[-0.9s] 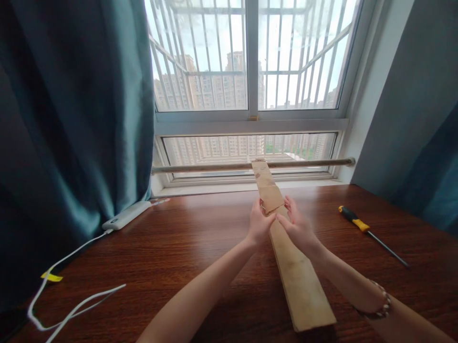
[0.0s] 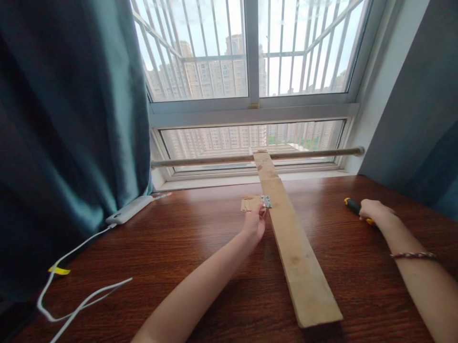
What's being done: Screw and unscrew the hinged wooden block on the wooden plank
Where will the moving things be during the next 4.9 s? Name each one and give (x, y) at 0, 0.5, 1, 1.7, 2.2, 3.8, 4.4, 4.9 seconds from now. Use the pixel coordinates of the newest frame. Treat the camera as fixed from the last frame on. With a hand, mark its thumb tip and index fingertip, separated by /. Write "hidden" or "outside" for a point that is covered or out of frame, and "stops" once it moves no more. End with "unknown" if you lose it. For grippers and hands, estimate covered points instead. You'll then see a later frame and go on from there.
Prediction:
black and yellow screwdriver: (366, 216) (330, 165) (294, 177) (294, 179) (289, 181) (287, 185) stops
right hand: (359, 214)/(362, 213) (326, 168)/(328, 162) (291, 177)/(296, 175) (291, 178)/(296, 176) (292, 185)/(292, 174) (288, 187)/(291, 179) (287, 182)/(296, 182) (287, 185)/(290, 178)

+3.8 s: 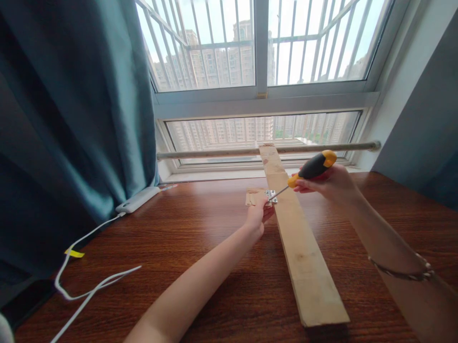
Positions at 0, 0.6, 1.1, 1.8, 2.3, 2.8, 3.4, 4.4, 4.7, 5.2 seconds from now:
black and yellow screwdriver: (296, 180) (296, 181) (296, 181) (300, 181) (303, 181) (338, 181) (313, 207) (309, 208) (309, 207) (302, 206)
right hand: (296, 182)/(299, 173) (295, 176)/(304, 177) (296, 180)/(298, 172) (296, 177)/(301, 171) (295, 175)/(303, 177) (322, 167)/(322, 175) (305, 199)/(311, 202) (302, 200)/(307, 199) (302, 201)/(307, 197) (303, 193)/(310, 188)

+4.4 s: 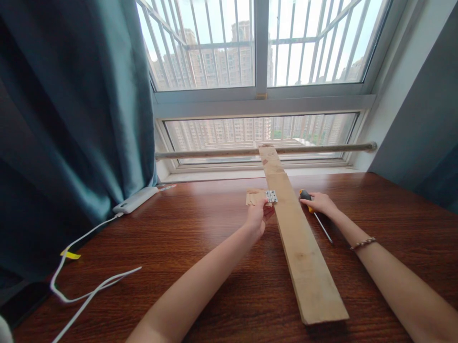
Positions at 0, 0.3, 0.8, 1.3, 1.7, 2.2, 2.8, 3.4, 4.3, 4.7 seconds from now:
small metal screw: hidden hidden hidden (267, 191) (267, 193) (268, 193) (268, 192) (268, 191) (275, 186) hidden
right hand: (301, 200)/(306, 199) (301, 201)/(306, 197) (302, 193)/(309, 188) (268, 193)/(268, 191) (268, 192)/(268, 193) (268, 191)/(269, 192) (269, 190)/(269, 190) (269, 190)/(269, 190) (279, 177)/(279, 181) (270, 202)/(271, 200)

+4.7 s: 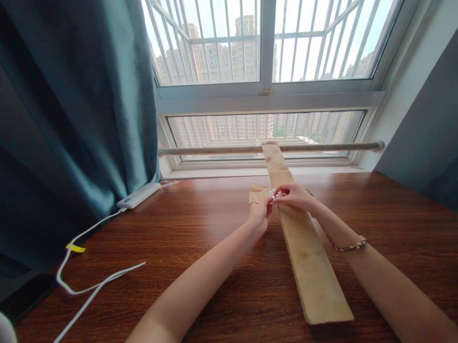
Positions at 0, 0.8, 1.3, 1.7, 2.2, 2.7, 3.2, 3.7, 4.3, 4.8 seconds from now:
small wooden block: (259, 196) (259, 197) (247, 201) (189, 217) (190, 213) (195, 216) stops
black and yellow screwdriver: (313, 206) (313, 206) (313, 206) (313, 206) (313, 206) (313, 206) (313, 206) (313, 206) (314, 206) (338, 161)
left hand: (273, 196)/(271, 196) (273, 197)/(270, 198) (258, 199)/(253, 201) (201, 215)/(198, 215) (197, 216)/(188, 215) (196, 217)/(182, 219) (195, 215)/(183, 218) (228, 223)/(225, 223) (270, 186)/(279, 193) (277, 193)/(279, 195)
right hand: (274, 201)/(275, 198) (291, 178)/(291, 182) (277, 190)/(281, 189) (227, 206)/(228, 208) (200, 219)/(198, 217) (208, 216)/(206, 216) (196, 198)/(191, 196) (302, 185)/(307, 188) (311, 209)/(316, 209) (331, 161)/(331, 159)

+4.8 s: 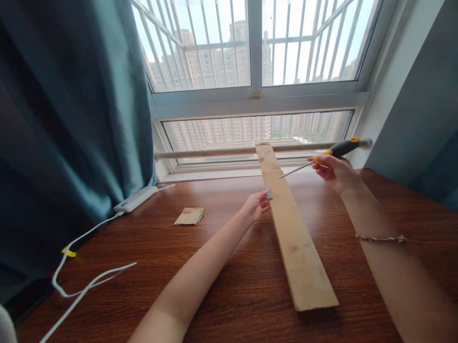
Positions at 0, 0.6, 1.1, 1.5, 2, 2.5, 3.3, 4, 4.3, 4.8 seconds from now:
black and yellow screwdriver: (322, 158) (303, 168) (301, 168) (299, 173) (294, 173) (295, 172) (293, 175) (301, 168) (323, 173) (309, 202)
right hand: (316, 159)/(316, 157) (298, 166)/(301, 166) (293, 164)/(299, 170) (291, 168)/(299, 173) (292, 178)/(293, 168) (286, 171)/(295, 168) (288, 169)/(298, 170) (300, 159)/(309, 160) (317, 162)/(317, 171) (301, 196)/(306, 193)

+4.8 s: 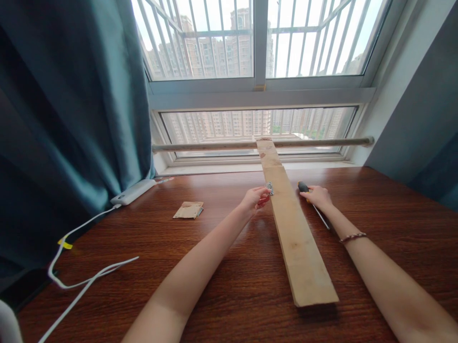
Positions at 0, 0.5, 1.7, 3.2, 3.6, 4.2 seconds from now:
small metal hinge: (270, 189) (270, 189) (270, 189) (202, 194) (198, 200) (193, 209)
small metal screw: hidden hidden (272, 185) (249, 192) (204, 217) hidden
left hand: (272, 191)/(269, 191) (271, 191)/(269, 192) (272, 192)/(270, 192) (208, 199)/(201, 197) unknown
right hand: (302, 193)/(306, 189) (302, 187)/(309, 185) (273, 183)/(274, 182) (249, 187)/(249, 188) (206, 212)/(206, 209) (204, 212)/(206, 208)

